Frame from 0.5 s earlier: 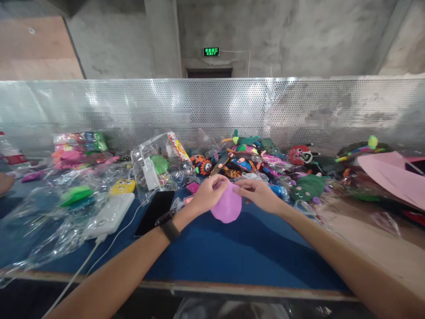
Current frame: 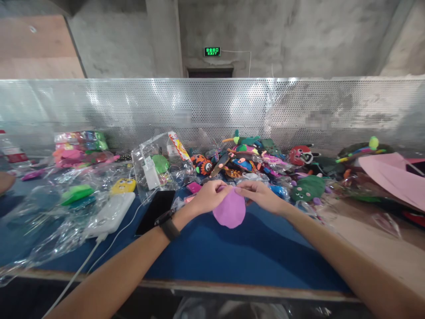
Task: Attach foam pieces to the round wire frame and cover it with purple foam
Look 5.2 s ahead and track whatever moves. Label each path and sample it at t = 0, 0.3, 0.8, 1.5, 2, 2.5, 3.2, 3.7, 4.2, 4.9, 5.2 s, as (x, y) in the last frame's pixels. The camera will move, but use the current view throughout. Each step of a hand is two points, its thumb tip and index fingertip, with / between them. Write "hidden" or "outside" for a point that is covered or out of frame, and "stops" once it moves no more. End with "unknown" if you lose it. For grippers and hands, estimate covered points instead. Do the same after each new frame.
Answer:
purple foam disc: (230, 209) (231, 211) (232, 205) (233, 202) (232, 200) (232, 200) (228, 200) (228, 205) stops
left hand: (231, 186)/(229, 193) (234, 188)/(228, 198) (232, 184)/(230, 192) (231, 183)/(230, 182) (231, 182)/(232, 182) (227, 179)/(229, 188) (228, 180)/(231, 186) (230, 186)/(233, 188) (228, 184)/(226, 193) (232, 188)/(232, 190) (231, 189)/(232, 192)
right hand: (237, 190)/(235, 194) (237, 189)/(233, 195) (238, 188)/(235, 193) (238, 186)/(238, 194) (238, 186)/(233, 185) (238, 185)/(235, 179) (235, 188)/(238, 200) (235, 190)/(241, 202) (234, 191)/(233, 194) (236, 188)/(233, 189) (237, 188)/(233, 189)

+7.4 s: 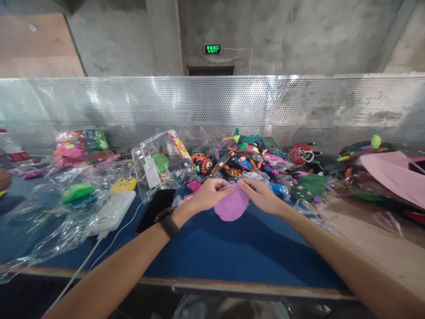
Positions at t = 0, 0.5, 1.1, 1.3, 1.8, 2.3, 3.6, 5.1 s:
purple foam disc: (232, 203) (232, 202) (230, 204) (228, 203) (231, 202) (232, 203) (229, 201) (227, 185)
left hand: (236, 189)/(233, 192) (235, 187)/(234, 191) (234, 184)/(232, 191) (234, 185)/(233, 190) (235, 189)/(238, 184) (235, 188)/(234, 189) (235, 193)/(231, 189) (234, 190)/(229, 176)
right hand: (239, 183)/(241, 193) (239, 185)/(237, 186) (237, 188)/(232, 183) (236, 192)/(231, 186) (238, 190)/(235, 192) (238, 190)/(235, 190) (237, 188)/(236, 196) (237, 184)/(233, 179)

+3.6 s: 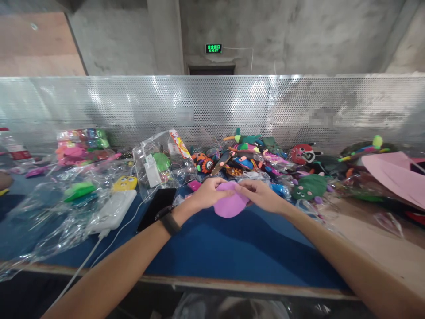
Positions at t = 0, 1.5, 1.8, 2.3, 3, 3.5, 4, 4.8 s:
purple foam disc: (230, 200) (228, 184) (227, 193) (226, 191) (228, 189) (230, 188) (236, 190) (236, 201)
left hand: (236, 192)/(232, 188) (235, 189)/(230, 176) (233, 188)/(227, 176) (228, 184)/(225, 174) (226, 180)/(224, 182) (225, 176)/(224, 183) (231, 179)/(232, 182) (234, 187)/(229, 193)
right hand: (238, 188)/(237, 195) (237, 184)/(234, 178) (237, 190)/(230, 187) (235, 193)/(236, 185) (238, 189)/(238, 189) (239, 185)/(240, 183) (243, 180)/(243, 180) (239, 184)/(236, 185)

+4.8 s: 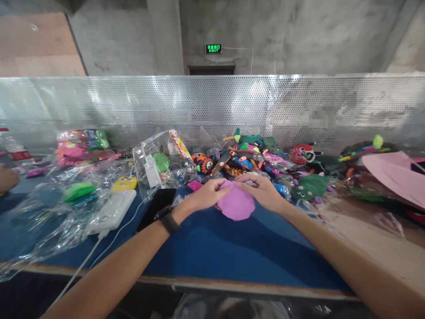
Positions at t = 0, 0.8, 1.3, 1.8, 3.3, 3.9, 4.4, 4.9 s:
right hand: (239, 184)/(236, 185) (237, 186)/(235, 190) (237, 190)/(236, 198) (238, 189)/(236, 196) (238, 189)/(236, 197) (236, 192)/(236, 196) (236, 192)/(238, 197) (237, 188)/(234, 192)

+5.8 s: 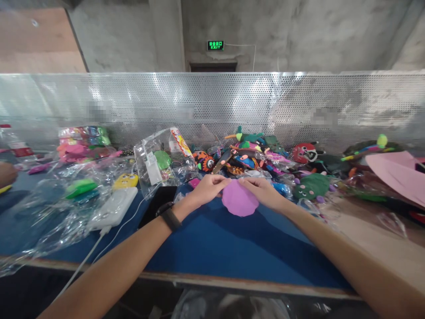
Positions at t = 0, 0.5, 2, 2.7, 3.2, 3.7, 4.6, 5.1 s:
purple foam disc: (240, 198) (240, 199) (238, 197) (238, 196) (237, 198) (234, 188) (229, 174) (233, 184)
left hand: (233, 181)/(232, 186) (231, 180)/(232, 184) (236, 189)/(228, 195) (233, 181)/(234, 188) (236, 190)/(230, 193) (235, 183)/(233, 184) (232, 179)/(230, 177) (233, 180)/(231, 181)
right hand: (241, 180)/(241, 192) (241, 180)/(239, 186) (240, 182)/(242, 194) (240, 184)/(238, 189) (241, 183)/(243, 194) (239, 190)/(236, 191) (239, 186)/(236, 192) (241, 183)/(236, 185)

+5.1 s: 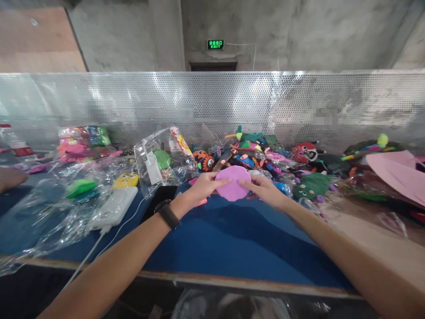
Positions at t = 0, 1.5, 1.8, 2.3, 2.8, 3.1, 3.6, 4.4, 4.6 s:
purple foam disc: (233, 183) (233, 199) (236, 198) (234, 190) (235, 189) (233, 191) (233, 191) (239, 186) (238, 187)
left hand: (233, 180)/(231, 181) (231, 177)/(229, 190) (237, 192)/(238, 184) (235, 189)/(233, 181) (235, 188)/(234, 178) (235, 187)/(234, 181) (232, 182)/(235, 185) (233, 183)/(227, 179) (231, 179)/(226, 176)
right hand: (241, 183)/(237, 185) (240, 184)/(245, 195) (241, 182)/(242, 192) (239, 188)/(238, 191) (238, 189)/(236, 189) (237, 193)/(234, 191) (236, 192)/(235, 191) (240, 185)/(238, 176) (238, 189)/(236, 177)

